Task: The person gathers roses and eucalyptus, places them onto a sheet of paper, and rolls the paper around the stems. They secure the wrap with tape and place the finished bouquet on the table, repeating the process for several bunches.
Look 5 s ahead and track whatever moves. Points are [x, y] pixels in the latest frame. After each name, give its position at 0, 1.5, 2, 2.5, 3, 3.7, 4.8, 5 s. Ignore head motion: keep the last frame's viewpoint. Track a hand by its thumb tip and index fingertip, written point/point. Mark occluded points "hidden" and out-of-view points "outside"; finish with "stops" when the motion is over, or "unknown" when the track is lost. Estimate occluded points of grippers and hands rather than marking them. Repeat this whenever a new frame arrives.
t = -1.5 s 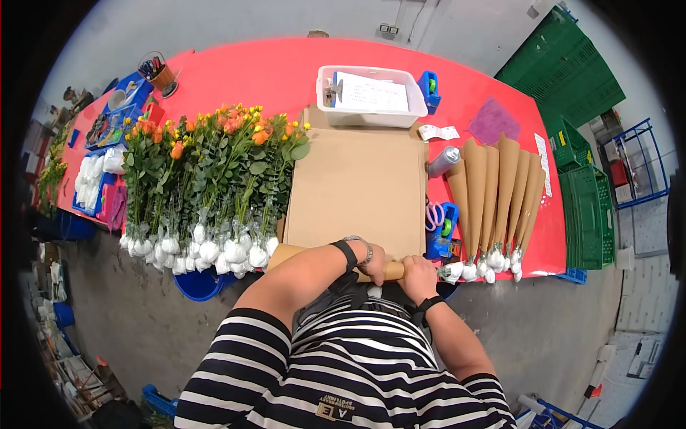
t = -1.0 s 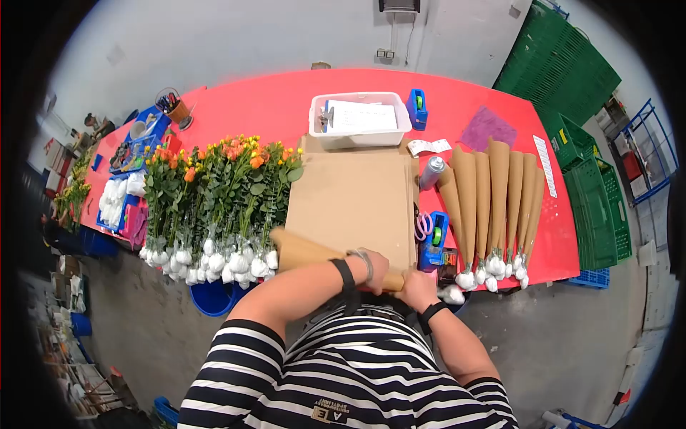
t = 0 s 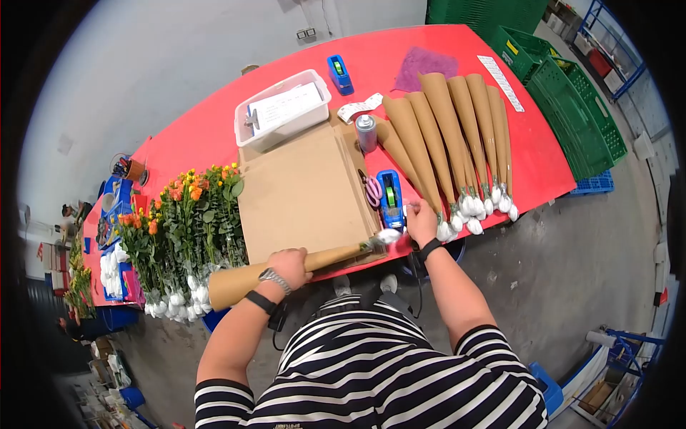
bouquet wrapped in brown paper cone: [300, 266] [346, 251] [378, 200] [525, 134] [516, 135] stops
rose and eucalyptus bunch: hidden hidden hidden hidden hidden [182, 236] [163, 265] [165, 253]
left hand: [312, 275]/[304, 261] [346, 229]/[363, 253] [409, 253]/[422, 231] [309, 283]/[303, 274] [229, 293]/[229, 295] [185, 259]/[181, 259] [178, 297]/[179, 286] [192, 303]/[192, 290]
right hand: [398, 211]/[407, 203] [376, 243]/[378, 234] [441, 267]/[446, 255] [540, 172]/[547, 166] [446, 320]/[446, 319] [410, 327]/[410, 329] [377, 289]/[379, 289] [309, 280]/[313, 272]

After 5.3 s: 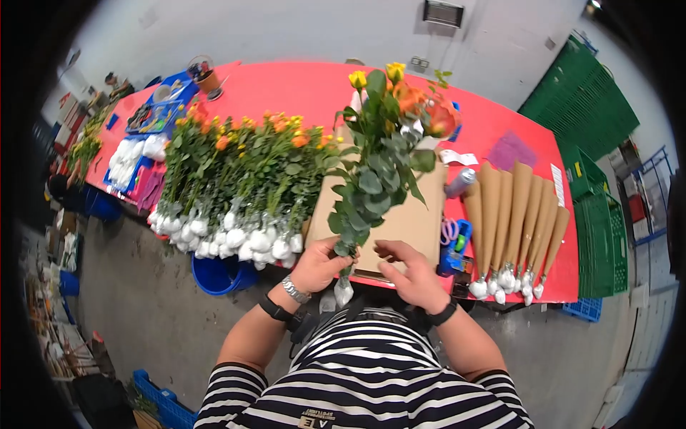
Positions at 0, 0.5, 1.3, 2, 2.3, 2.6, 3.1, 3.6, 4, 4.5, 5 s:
rose and eucalyptus bunch: [370, 182] [473, 287] [365, 235] [374, 234] [366, 222] [356, 239] [354, 241] [354, 240] [357, 240] [358, 244] [364, 247]
brown wrapping paper sheet: [402, 220] [400, 216] [367, 197] [376, 228] [361, 214] [348, 232] [344, 234] [345, 234] [348, 234] [350, 237] [358, 240]
left hand: [350, 259]/[357, 249] [408, 276]/[411, 259] [360, 267]/[360, 264] [364, 224]/[361, 224] [384, 234]/[383, 223] [374, 258]/[376, 247] [374, 253]/[376, 249] [374, 252]/[379, 246] [356, 253]/[365, 236] [372, 252]/[378, 242] [381, 260]/[383, 252]
right hand: [383, 267]/[381, 247] [460, 283]/[453, 276] [398, 253]/[399, 246] [392, 258]/[404, 243] [391, 252]/[405, 240] [387, 265]/[399, 252] [390, 266]/[398, 257] [395, 266]/[401, 259] [401, 268]/[405, 258] [399, 275]/[400, 268] [400, 279]/[405, 273]

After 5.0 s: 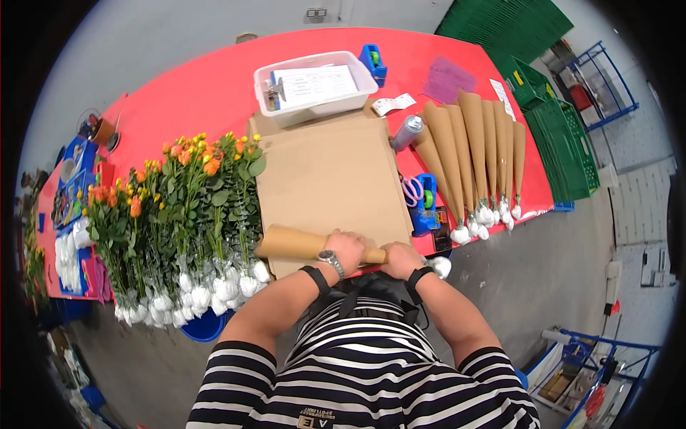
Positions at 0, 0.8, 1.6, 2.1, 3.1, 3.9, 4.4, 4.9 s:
rose and eucalyptus bunch: [332, 249] [344, 249] [336, 272] [334, 262] [366, 261] [506, 170] [513, 152] [513, 152]
brown wrapping paper sheet: [324, 248] [332, 247] [336, 272] [334, 262] [366, 261] [507, 164] [513, 152] [513, 152]
left hand: [356, 257]/[354, 247] [396, 275]/[380, 260] [384, 281]/[379, 268] [369, 291]/[353, 274] [425, 240]/[435, 269] [428, 264]/[425, 241] [291, 290]/[281, 294] [224, 257]/[216, 255]
right hand: [382, 266]/[385, 257] [412, 274]/[418, 261] [441, 218]/[440, 213] [439, 230]/[439, 231] [429, 266]/[433, 252] [520, 224]/[524, 219] [502, 232]/[501, 230] [461, 316]/[460, 321]

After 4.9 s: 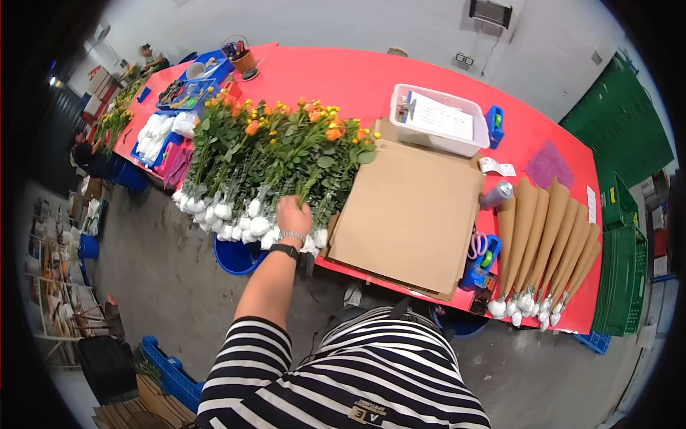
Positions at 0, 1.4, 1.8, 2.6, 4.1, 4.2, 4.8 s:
rose and eucalyptus bunch: [313, 172] [284, 150] [389, 194] [460, 232] [418, 218] [398, 220] [393, 231]
brown wrapping paper sheet: [405, 217] [405, 217] [405, 217] [405, 217] [402, 210] [401, 200] [402, 219]
left hand: [303, 205]/[296, 200] [293, 215]/[299, 208] [414, 259]/[422, 251] [473, 297]/[480, 286] [392, 280]/[393, 277] [388, 276]/[391, 271] [382, 232]/[378, 229]
right hand: [455, 382]/[451, 386] [467, 335]/[464, 337] [462, 292]/[462, 278] [471, 308]/[465, 294] [448, 265]/[449, 258] [437, 258]/[437, 253] [438, 256]/[439, 242]

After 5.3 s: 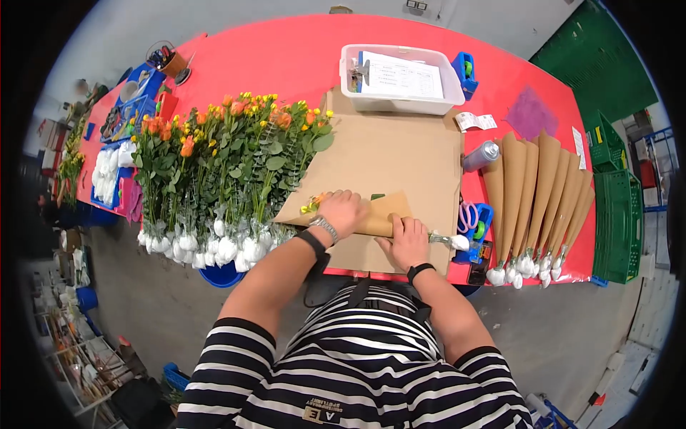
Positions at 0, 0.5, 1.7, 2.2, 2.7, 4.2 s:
rose and eucalyptus bunch: [364, 220] [362, 238] [360, 242] [376, 249] [395, 263] [421, 266]
brown wrapping paper sheet: [370, 204] [357, 236] [349, 239] [367, 247] [384, 260] [410, 261]
left hand: [362, 213]/[353, 205] [351, 251]/[349, 231] [388, 265]/[390, 252] [410, 282]/[408, 265] [437, 292]/[430, 275] [425, 282]/[408, 269]
right hand: [383, 238]/[395, 216] [393, 258]/[405, 239] [402, 278]/[419, 267] [425, 287]/[441, 279] [449, 289]/[461, 279] [500, 247]/[502, 244]

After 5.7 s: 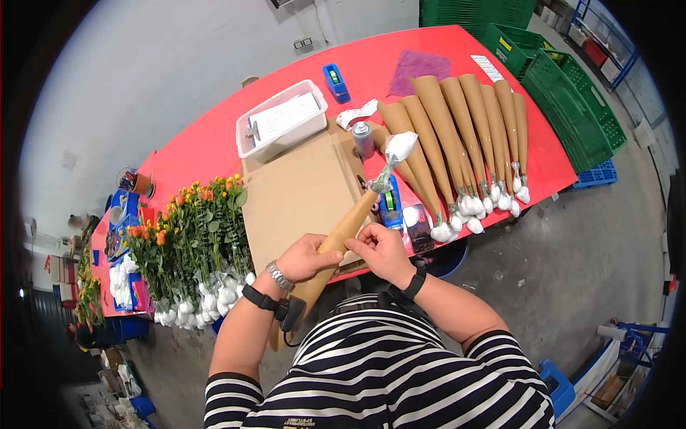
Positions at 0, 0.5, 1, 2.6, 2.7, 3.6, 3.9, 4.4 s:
rose and eucalyptus bunch: [334, 247] [346, 258] [356, 263] [542, 136] stops
brown wrapping paper sheet: [334, 247] [346, 258] [356, 263] [542, 136] stops
rose and eucalyptus bunch: hidden hidden hidden [207, 240] [203, 240] [188, 235] [201, 222] [323, 233]
left hand: [341, 256]/[339, 257] [347, 273]/[365, 270] [376, 275]/[373, 255] [214, 278]/[214, 278] [207, 272]/[206, 271] [195, 271]/[197, 268] [220, 272]/[222, 261] [344, 280]/[345, 268]
right hand: [349, 243]/[356, 244] [368, 257]/[368, 244] [412, 264]/[410, 244] [453, 311]/[454, 312] [449, 296]/[447, 299] [412, 317]/[412, 323] [386, 275]/[387, 273] [358, 283]/[355, 268]

